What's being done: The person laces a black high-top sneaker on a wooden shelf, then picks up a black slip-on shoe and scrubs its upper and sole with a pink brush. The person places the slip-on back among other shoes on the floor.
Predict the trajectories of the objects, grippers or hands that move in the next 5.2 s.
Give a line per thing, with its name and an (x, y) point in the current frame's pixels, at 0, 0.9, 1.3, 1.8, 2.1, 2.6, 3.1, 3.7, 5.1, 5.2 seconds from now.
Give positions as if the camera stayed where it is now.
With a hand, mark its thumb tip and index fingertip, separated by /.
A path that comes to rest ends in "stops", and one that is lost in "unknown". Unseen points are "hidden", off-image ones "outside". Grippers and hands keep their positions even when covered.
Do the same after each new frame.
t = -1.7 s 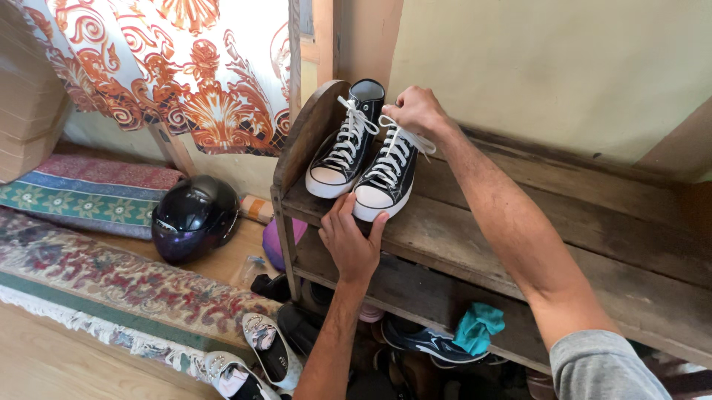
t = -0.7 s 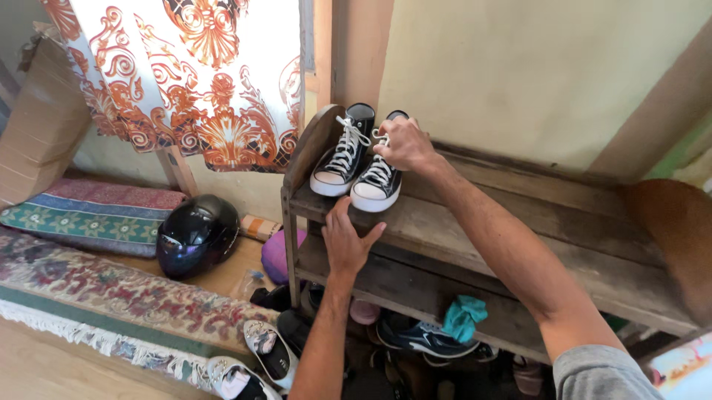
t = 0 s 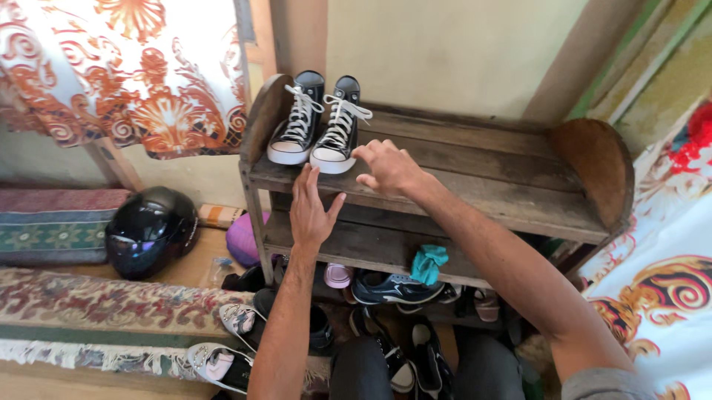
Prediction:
left hand: (344, 194)/(314, 167) (348, 199)/(321, 171) (347, 199)/(323, 174) (343, 200)/(324, 173) (339, 201)/(320, 173) (339, 200)/(318, 171) (341, 201)/(320, 173) (314, 286)/(304, 247) outside outside
right hand: (360, 182)/(354, 156) (351, 219)/(346, 172) (351, 217)/(345, 172) (356, 217)/(347, 173) (360, 210)/(345, 173) (359, 204)/(343, 172) (355, 197)/(346, 173) (355, 215)/(336, 197) (292, 377)/(267, 368) (296, 383)/(269, 374)

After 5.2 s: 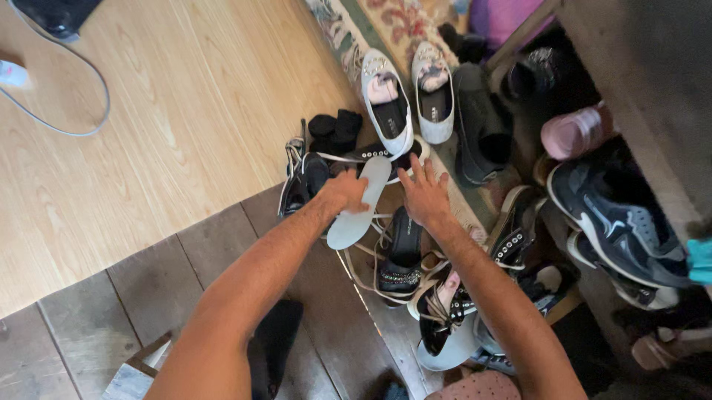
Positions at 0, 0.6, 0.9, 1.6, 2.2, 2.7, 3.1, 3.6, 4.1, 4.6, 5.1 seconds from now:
black slip-on shoe with white sole: (378, 156) (378, 156) (378, 156) (378, 156) (378, 156) (378, 156) (378, 156) (378, 156) (378, 156) (380, 177) (381, 194)
pink brush: (454, 278) (454, 278) (454, 278) (470, 266) (450, 270) (437, 286) (439, 272) (431, 252) (434, 225) (433, 220) (441, 228)
light grey insole: (359, 203) (366, 216) (368, 212) (374, 261) stops
left hand: (366, 211)/(362, 185) (376, 232)/(369, 210) (387, 232)/(379, 203) (383, 303)/(398, 277) (374, 307)/(390, 284) (350, 299)/(367, 279) (342, 271)/(356, 248) (344, 230)/(357, 211) (356, 216)/(355, 201) (357, 212)/(355, 209) (383, 199)/(384, 190)
right hand: (412, 199)/(403, 168) (412, 244)/(407, 213) (426, 259)/(427, 231) (463, 286)/(465, 269) (444, 291)/(449, 283) (424, 330)/(438, 297) (425, 316)/(439, 284) (412, 291)/(431, 259) (415, 262)/(431, 232) (415, 257)/(427, 228) (420, 266)/(435, 235)

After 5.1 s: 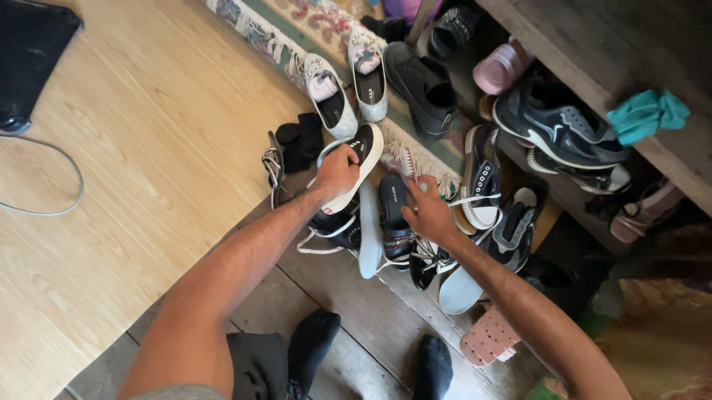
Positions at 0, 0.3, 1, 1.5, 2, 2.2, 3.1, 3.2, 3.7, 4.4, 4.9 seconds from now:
black slip-on shoe with white sole: (352, 169) (361, 166) (454, 111) (548, 52) (534, 44) (552, 21) (486, 32) (472, 9) (488, 16) (412, 23) (412, 29)
pink brush: (409, 167) (422, 153) hidden hidden outside outside outside outside hidden (569, 213) (494, 171)
left hand: (354, 166)/(352, 158) (363, 150)/(364, 139) (469, 124)/(472, 89) (577, 124)/(552, 75) (578, 105)/(593, 109) (526, 92)/(575, 97) (441, 128)/(572, 32) (501, 133)/(556, 43) (550, 175)/(541, 89) (335, 75)/outside (307, 69)/(420, 6)
right hand: (404, 210)/(408, 179) (405, 198)/(415, 172) (488, 133)/(434, 143) (617, 122)/(575, 99) (585, 196)/(675, 83) (613, 195)/outside (615, 261)/(698, 70) outside outside (618, 257)/(609, 207) (523, 235)/(487, 213)

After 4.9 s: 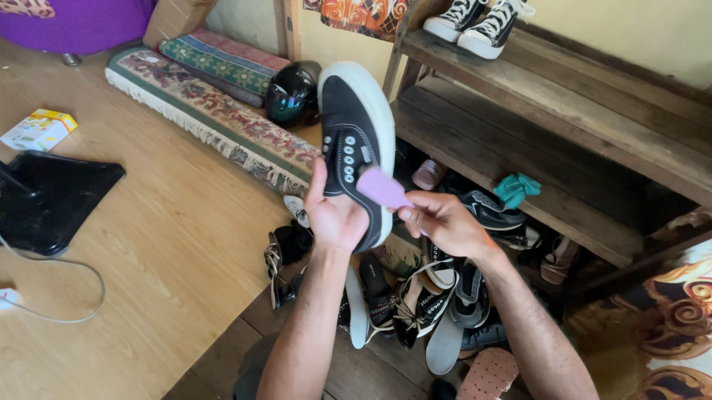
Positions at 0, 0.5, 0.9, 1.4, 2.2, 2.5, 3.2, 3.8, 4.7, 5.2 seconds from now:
black slip-on shoe with white sole: (356, 150) (323, 146) (391, 158) (405, 174) (383, 171) (396, 171) (397, 186) (376, 194) (370, 189) (369, 190)
pink brush: (386, 191) (410, 187) (393, 205) (492, 134) (420, 230) (426, 213) (418, 191) (407, 209) (404, 211) (460, 160)
left hand: (313, 162)/(346, 142) (283, 158)/(315, 135) (345, 176)/(376, 160) (359, 179)/(394, 167) (323, 171)/(374, 156) (338, 172)/(389, 161) (407, 220)/(409, 183) (433, 236)/(422, 216) (422, 223)/(421, 203) (424, 223)/(410, 176)
right hand: (404, 215)/(390, 210) (450, 217)/(428, 202) (414, 209)/(415, 214) (503, 154)/(502, 165) (446, 237)/(439, 241) (452, 220)/(445, 220) (441, 208)/(433, 209) (442, 223)/(433, 222) (437, 221)/(431, 219) (476, 171)/(475, 174)

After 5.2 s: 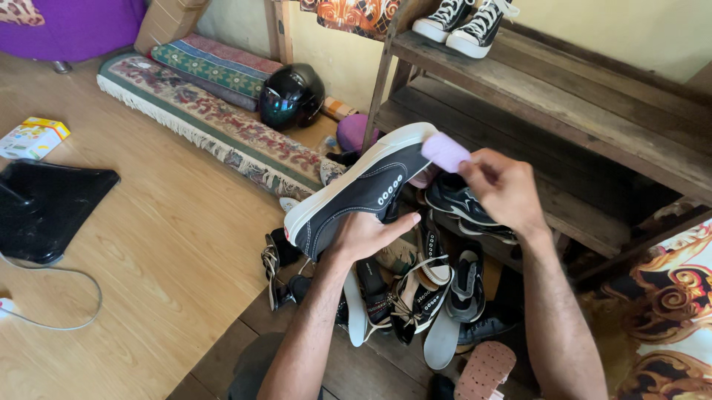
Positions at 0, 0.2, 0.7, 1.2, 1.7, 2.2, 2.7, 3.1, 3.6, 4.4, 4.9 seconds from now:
black slip-on shoe with white sole: (360, 187) (363, 184) (372, 183) (374, 159) (376, 160) (367, 162) (358, 165) (359, 163) (359, 161) (362, 161) (388, 182)
pink brush: (448, 154) (445, 151) (455, 143) (387, 208) (392, 180) (422, 171) (388, 243) (404, 195) (401, 199) (407, 220) (420, 195)
left hand: (416, 218)/(400, 172) (413, 215)/(406, 169) (362, 189)/(380, 177) (301, 176)/(355, 156) (303, 172)/(360, 154) (286, 173)/(353, 149) (284, 171)/(342, 150) (284, 172)/(345, 149) (281, 171)/(343, 146) (297, 163)/(350, 148) (357, 185)/(386, 178)
right hand: (464, 166)/(463, 168) (464, 169)/(458, 172) (470, 159)/(467, 164) (410, 217)/(400, 219) (411, 198)/(407, 203) (440, 189)/(431, 188) (406, 236)/(398, 239) (427, 201)/(418, 191) (425, 207)/(416, 202) (428, 223)/(418, 216) (441, 198)/(435, 193)

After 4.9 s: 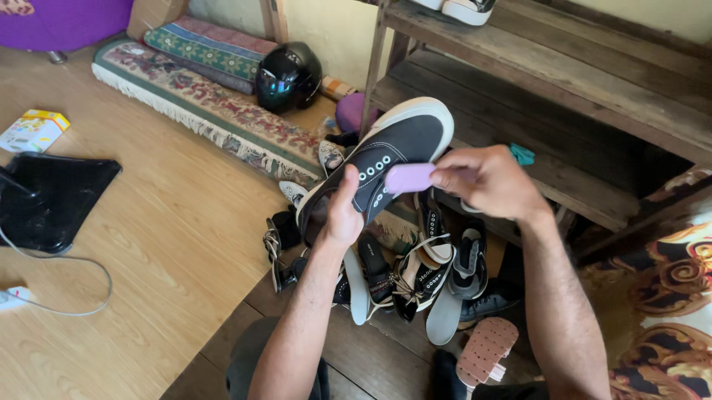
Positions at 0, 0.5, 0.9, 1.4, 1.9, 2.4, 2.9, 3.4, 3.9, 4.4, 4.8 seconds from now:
black slip-on shoe with white sole: (380, 164) (365, 180) (366, 200) (411, 208) (451, 173) (483, 120) (508, 48) (457, 38) (513, 77) (488, 82) (494, 74)
pink brush: (414, 178) (377, 209) (448, 171) (523, 133) (538, 136) (586, 82) (622, 76) (547, 89) (539, 106) (700, 50) (546, 80)
left hand: (348, 170)/(379, 161) (426, 217)/(414, 212) (434, 236)/(418, 173) (455, 244)/(455, 208) (481, 227)/(478, 195) (505, 169)/(491, 127) (505, 110)/(421, 47) (488, 98)/(441, 63) (471, 169)/(461, 54) (455, 162)/(449, 84) (469, 116)/(456, 86)
right hand: (436, 181)/(430, 175) (411, 211)/(406, 208) (476, 177)/(470, 173) (510, 190)/(517, 157) (527, 212)/(512, 149) (533, 151)/(537, 116) (533, 109)/(545, 91) (523, 122)/(512, 106) (549, 126)/(548, 124) (676, 88)/(650, 103) (556, 105)/(530, 122)

